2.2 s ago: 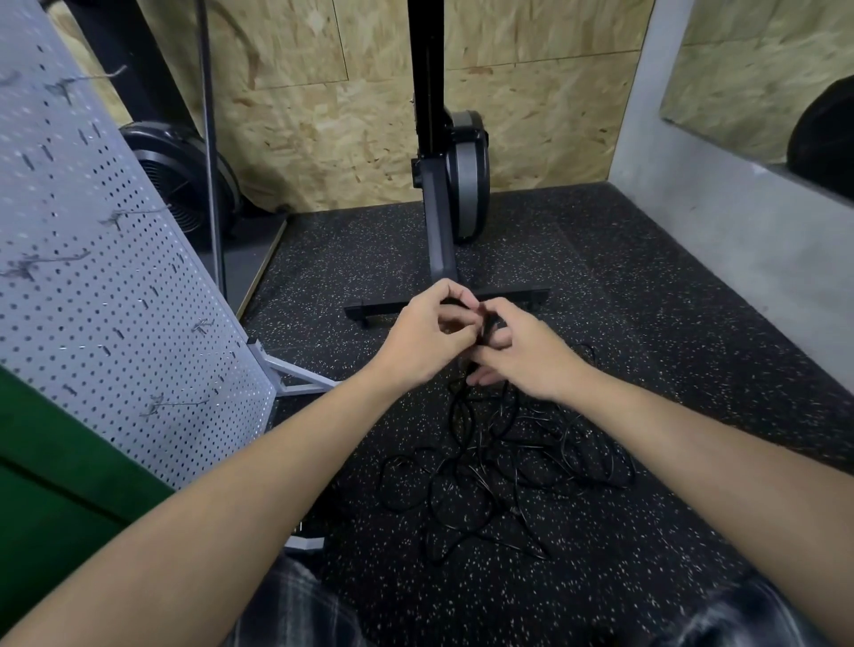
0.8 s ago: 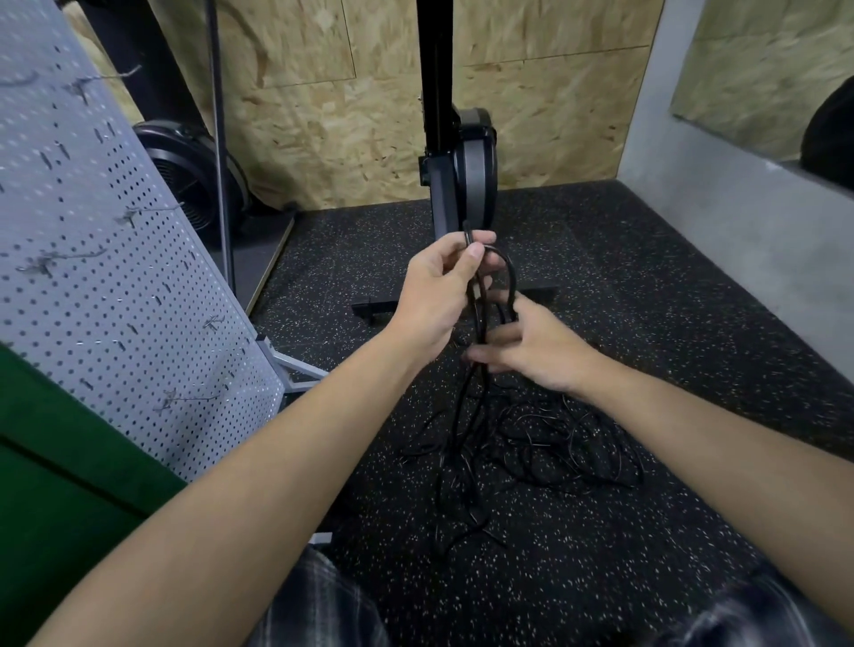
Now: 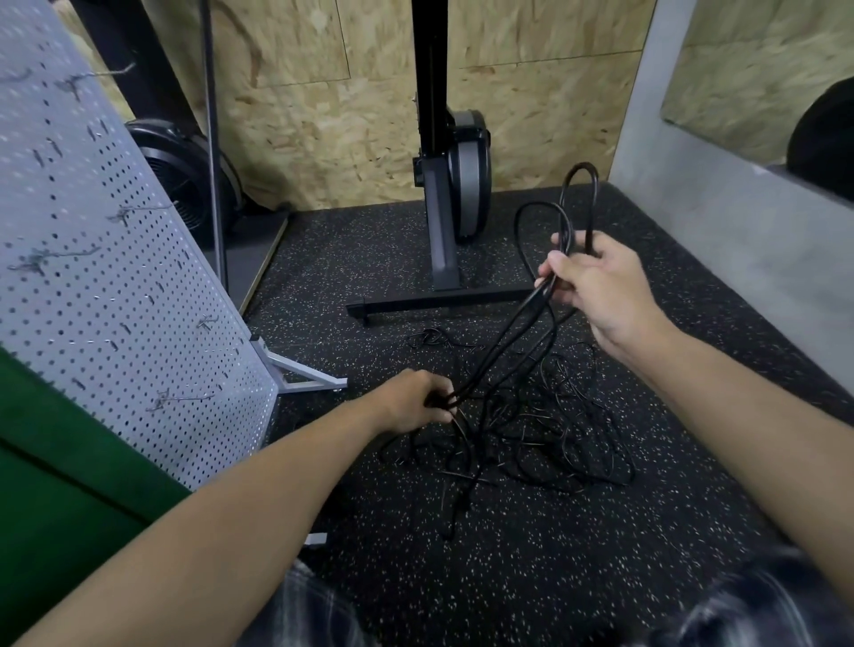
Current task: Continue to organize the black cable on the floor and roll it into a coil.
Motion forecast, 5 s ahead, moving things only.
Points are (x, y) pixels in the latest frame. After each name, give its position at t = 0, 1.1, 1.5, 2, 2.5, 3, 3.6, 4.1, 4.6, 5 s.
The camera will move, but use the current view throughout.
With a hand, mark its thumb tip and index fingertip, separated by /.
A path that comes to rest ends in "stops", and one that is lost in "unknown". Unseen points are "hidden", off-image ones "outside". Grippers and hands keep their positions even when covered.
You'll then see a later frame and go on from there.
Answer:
long black cable: (514, 367) (509, 427) (507, 408) (523, 407) (522, 417) (516, 432) (524, 437) (534, 436) (540, 449) (538, 444)
left hand: (450, 416)/(450, 415) (476, 363)/(470, 353) (432, 378)/(450, 356) (495, 361)/(485, 312) (443, 349)/(434, 361) (455, 349)/(450, 361) (448, 392)/(444, 407) (486, 355)/(457, 367) (484, 359)/(469, 362) (413, 339)/(410, 355)
right hand: (553, 258)/(554, 242) (482, 344)/(520, 366) (535, 262)/(518, 288) (528, 242)/(506, 258) (558, 295)/(563, 318) (557, 437)/(566, 358) (512, 349)/(517, 378) (507, 385)/(517, 315) (509, 356)/(509, 374) (530, 353)/(530, 366)

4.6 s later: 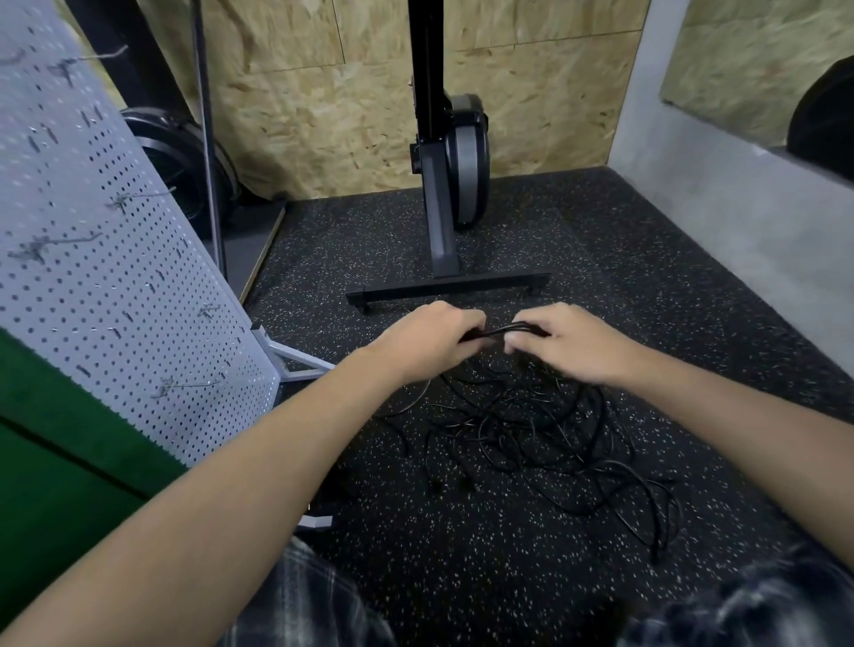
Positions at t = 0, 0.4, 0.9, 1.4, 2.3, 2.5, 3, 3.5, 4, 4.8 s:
long black cable: (540, 427) (539, 423) (522, 422) (518, 407) (524, 435) (528, 438) (524, 440) (539, 426) (538, 439) (555, 438)
left hand: (485, 340)/(469, 343) (414, 323)/(411, 339) (460, 303)/(466, 310) (415, 375)/(411, 389) (489, 311)/(478, 308) (465, 333)/(468, 322) (465, 334)/(465, 325) (429, 349)/(430, 365) (446, 318)/(456, 328) (489, 349)/(501, 358)
right hand: (509, 336)/(510, 354) (530, 333)/(530, 346) (493, 338)/(476, 334) (537, 273)/(527, 302) (485, 328)/(474, 340) (477, 310)/(470, 349) (485, 331)/(484, 354) (565, 302)/(553, 315) (544, 360)/(550, 313) (520, 316)/(504, 332)

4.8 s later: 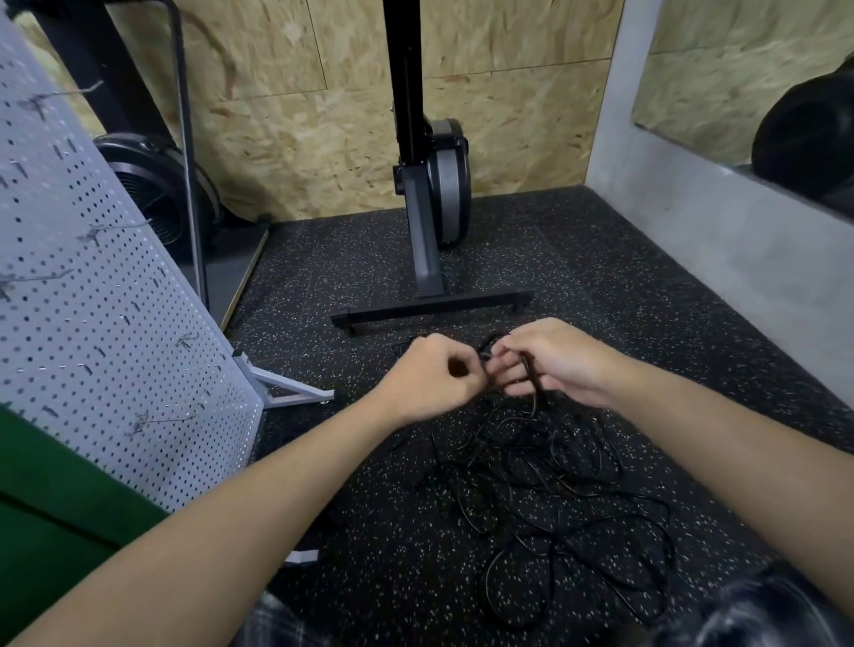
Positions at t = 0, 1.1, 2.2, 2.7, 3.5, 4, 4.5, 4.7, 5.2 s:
long black cable: (540, 467) (539, 452) (508, 444) (530, 447) (528, 444) (525, 440) (522, 442) (522, 444) (528, 451)
left hand: (473, 377)/(484, 386) (477, 336)/(473, 358) (480, 375)/(456, 374) (455, 410)/(446, 422) (439, 363)/(432, 383) (462, 337)/(458, 358) (458, 310)/(455, 316) (453, 304)/(449, 313) (445, 313)/(437, 338)
right hand: (502, 343)/(487, 359) (551, 283)/(532, 293) (491, 283)/(469, 306) (513, 297)/(499, 303) (542, 289)/(535, 301) (514, 305)/(504, 310) (487, 327)/(491, 350) (478, 353)/(484, 362) (484, 349)/(484, 370)

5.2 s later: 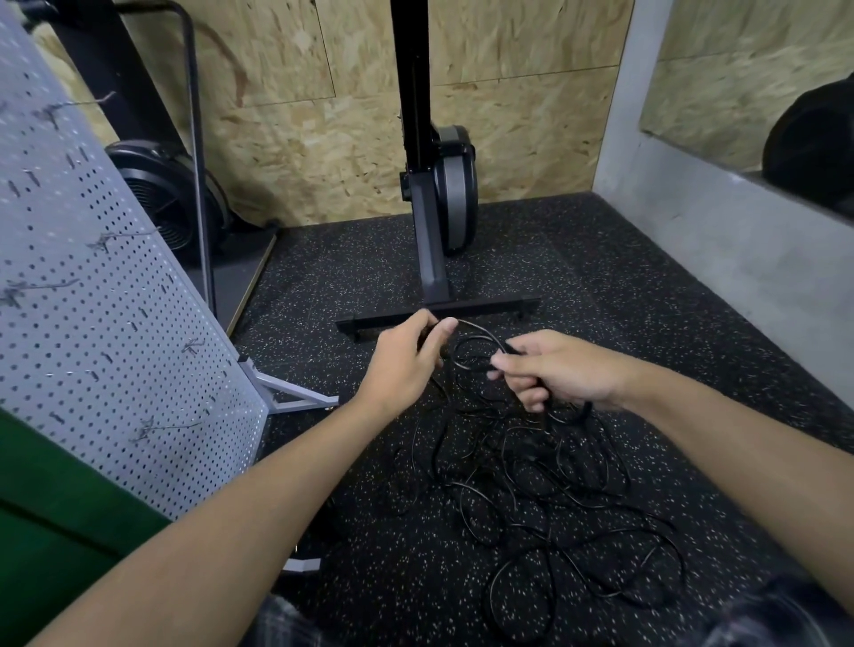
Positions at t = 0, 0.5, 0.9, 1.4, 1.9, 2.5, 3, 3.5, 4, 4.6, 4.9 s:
long black cable: (534, 464) (531, 448) (530, 450) (539, 445) (544, 447) (544, 440) (534, 448) (512, 447) (512, 441) stops
left hand: (450, 323)/(442, 347) (454, 339)/(471, 354) (499, 355)/(508, 381) (515, 400)/(495, 419) (493, 383)/(488, 387) (466, 390)/(450, 408) (519, 359)/(501, 365) (485, 338)/(471, 353) (499, 349)/(494, 326) (484, 344)/(472, 356) (478, 351)/(468, 369)
right hand: (490, 361)/(489, 381) (518, 302)/(515, 324) (481, 331)/(500, 335) (497, 324)/(522, 324) (532, 328)/(562, 325) (591, 304)/(598, 296) (529, 358)/(546, 347) (465, 387)/(465, 369) (489, 355)/(510, 376) (497, 425)/(493, 377) (503, 404)/(498, 408)

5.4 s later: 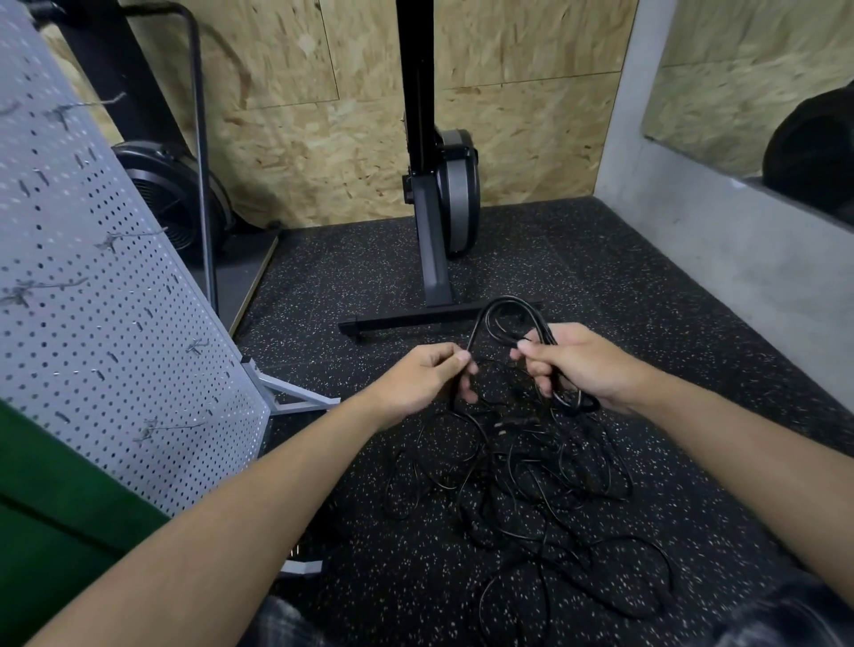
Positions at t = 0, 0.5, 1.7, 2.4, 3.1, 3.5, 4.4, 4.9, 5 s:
long black cable: (527, 420) (532, 408) (581, 342) (561, 379) (535, 404) (529, 413) (528, 370) (510, 356) (506, 356)
left hand: (465, 353)/(472, 377) (513, 359)/(522, 385) (511, 393)/(518, 421) (542, 408)/(531, 396) (533, 369)/(491, 358) (522, 379)/(496, 353) (454, 317)/(478, 320) (473, 333)/(466, 324) (469, 326)/(464, 328)
right hand: (520, 344)/(512, 359) (495, 341)/(500, 354) (596, 267)/(591, 284) (538, 323)/(534, 327) (513, 410)/(525, 405) (511, 409)/(524, 427) (488, 328)/(500, 348) (470, 340)/(470, 339) (468, 353)/(470, 345)

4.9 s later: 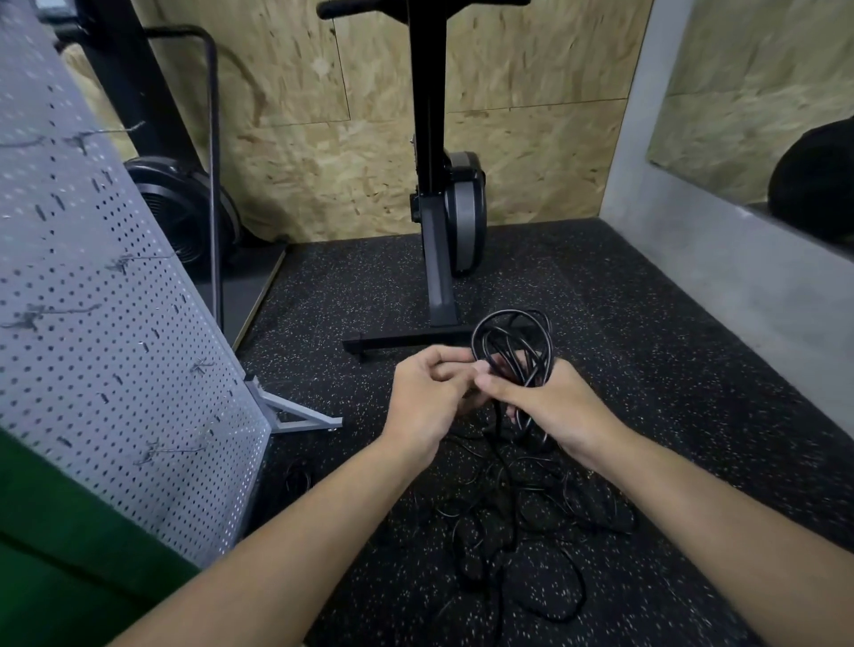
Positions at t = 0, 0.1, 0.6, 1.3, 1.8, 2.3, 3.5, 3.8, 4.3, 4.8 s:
long black cable: (518, 394) (514, 393) (538, 382) (551, 368) (574, 375) (527, 400) (519, 433) (512, 450) (510, 450) (539, 418)
left hand: (481, 368)/(474, 358) (477, 361)/(471, 362) (504, 412)/(517, 413) (484, 424)/(482, 445) (475, 455)/(473, 461) (506, 406)/(497, 398) (511, 425)/(507, 393) (506, 425)/(493, 425) (506, 421)/(491, 423) (461, 397)/(475, 419)
right hand: (478, 377)/(478, 374) (475, 389)/(478, 380) (506, 344)/(512, 359) (530, 321)/(532, 334) (566, 317)/(565, 317) (499, 405)/(500, 388) (518, 456)/(519, 440) (510, 475)/(495, 432) (502, 466)/(523, 465) (520, 380)/(530, 399)

